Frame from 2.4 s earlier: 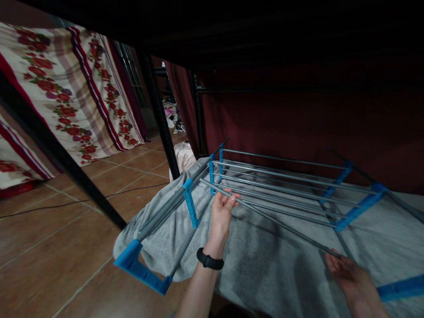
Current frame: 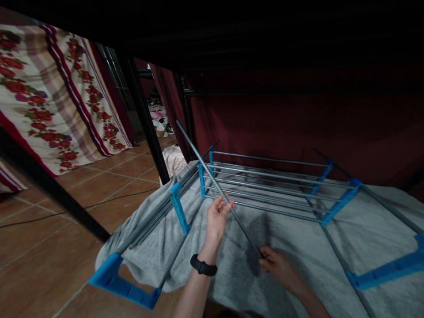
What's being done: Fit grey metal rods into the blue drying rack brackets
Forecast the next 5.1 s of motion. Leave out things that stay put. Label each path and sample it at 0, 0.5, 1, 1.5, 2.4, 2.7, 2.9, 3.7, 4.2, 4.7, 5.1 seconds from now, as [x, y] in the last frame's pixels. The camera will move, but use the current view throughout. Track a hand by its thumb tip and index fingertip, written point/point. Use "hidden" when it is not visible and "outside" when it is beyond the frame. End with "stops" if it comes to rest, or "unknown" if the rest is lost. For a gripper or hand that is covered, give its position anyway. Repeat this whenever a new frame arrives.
grey metal rod: [222, 193] [223, 193] [224, 195] [226, 194] [281, 194] [276, 213] [267, 222] [257, 233] [254, 230] stops
left hand: [233, 204]/[229, 196] [233, 204]/[229, 196] [235, 205]/[231, 197] [238, 206]/[233, 197] [243, 215]/[251, 207] [236, 223]/[249, 215] [235, 227]/[249, 222] [235, 231]/[245, 230] [231, 229]/[237, 230] [230, 227]/[236, 226] [230, 226]/[234, 227]
right hand: [260, 262]/[260, 262] [258, 265]/[260, 267] [258, 269]/[264, 267] [255, 268]/[260, 267] [271, 246]/[267, 243] [279, 239]/[277, 234] [287, 237]/[286, 230] [318, 244]/[320, 243] [321, 240]/[325, 242] [325, 243]/[329, 243] [325, 250]/[331, 249]

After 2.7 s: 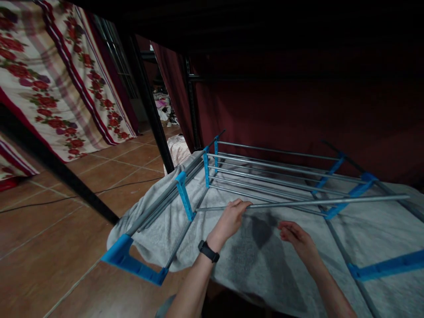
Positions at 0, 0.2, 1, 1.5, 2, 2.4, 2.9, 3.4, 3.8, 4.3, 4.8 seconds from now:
grey metal rod: [282, 204] [272, 212] [260, 222] [257, 220] [257, 219] [255, 220] [256, 221] [257, 220] [251, 211] [242, 204] [227, 195]
left hand: [241, 212]/[254, 205] [239, 216]/[254, 211] [238, 219]/[248, 219] [235, 217]/[241, 219] [234, 215]/[239, 215] [233, 214]/[237, 216] [234, 216]/[238, 216] [238, 216]/[240, 216] [233, 208]/[235, 209] [224, 201]/[227, 198] [214, 195]/[211, 200]
right hand: [283, 229]/[281, 224] [291, 227]/[290, 220] [321, 235]/[323, 235] [325, 232]/[329, 233] [329, 234]/[333, 235] [328, 241]/[334, 241] [329, 243]/[334, 243] [328, 241]/[333, 240] [328, 237]/[328, 232] [331, 243]/[336, 240] [337, 244]/[336, 242]

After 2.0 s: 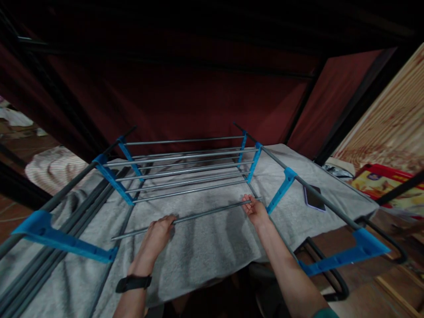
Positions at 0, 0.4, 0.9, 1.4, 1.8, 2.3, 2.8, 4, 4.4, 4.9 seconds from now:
grey metal rod: [195, 216] [193, 217] [195, 217] [196, 216] [188, 210] [178, 208] [158, 206] [162, 189] [159, 187] [156, 187]
drying rack frame with blue brackets: [195, 186] [195, 186] [195, 186] [195, 186] [195, 186] [197, 193] [197, 192] [207, 182] [204, 179] [202, 178]
left hand: [170, 225]/[178, 221] [168, 225]/[175, 223] [171, 225]/[177, 222] [175, 223]/[178, 221] [165, 219]/[169, 217] [152, 216]/[158, 210] [138, 216]/[138, 222] [147, 200]/[150, 201] [148, 195]/[151, 197] [148, 194]/[150, 196]
right hand: [249, 198]/[251, 197] [249, 203]/[252, 201] [250, 204]/[252, 203] [250, 203]/[251, 200] [249, 200]/[249, 196] [253, 202]/[255, 198] [256, 201]/[256, 199] [263, 190]/[265, 191] [258, 186]/[260, 187] [254, 184]/[258, 185]

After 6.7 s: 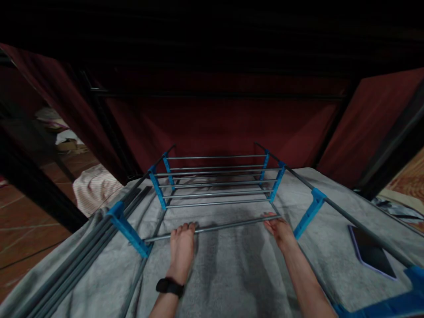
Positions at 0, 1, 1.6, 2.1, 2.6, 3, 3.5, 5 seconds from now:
grey metal rod: [217, 227] [230, 237] [234, 253] [222, 255] [211, 255] [220, 255] [216, 242] [199, 184]
left hand: [187, 234]/[194, 229] [205, 246]/[209, 243] [180, 268]/[187, 260] [144, 266]/[138, 255] [144, 266]/[122, 253] [175, 259]/[166, 256] [188, 249]/[186, 242] [186, 246]/[189, 230]
right hand: [270, 221]/[270, 216] [290, 233]/[291, 228] [310, 249]/[303, 241] [295, 243]/[302, 240] [288, 246]/[292, 243] [299, 255]/[305, 252] [293, 252]/[294, 249] [236, 280]/[233, 277]

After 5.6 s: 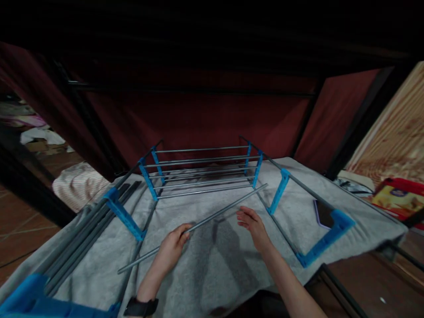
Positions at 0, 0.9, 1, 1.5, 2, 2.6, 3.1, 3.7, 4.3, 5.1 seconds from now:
grey metal rod: [202, 222] [205, 229] [205, 229] [204, 229] [216, 227] [219, 229] [217, 229] [219, 228] [216, 226] [217, 225]
left hand: [190, 233]/[193, 229] [191, 240]/[191, 239] [190, 240]/[191, 239] [182, 239]/[187, 237] [181, 241]/[185, 241] [172, 243]/[179, 241] [168, 242]/[175, 240] [161, 244]/[168, 240] [149, 242]/[140, 239] [155, 237]/[152, 238]
right hand: [242, 214]/[242, 209] [257, 208]/[259, 212] [257, 207]/[260, 212] [257, 210]/[260, 211] [265, 215]/[266, 213] [269, 219]/[270, 215] unknown

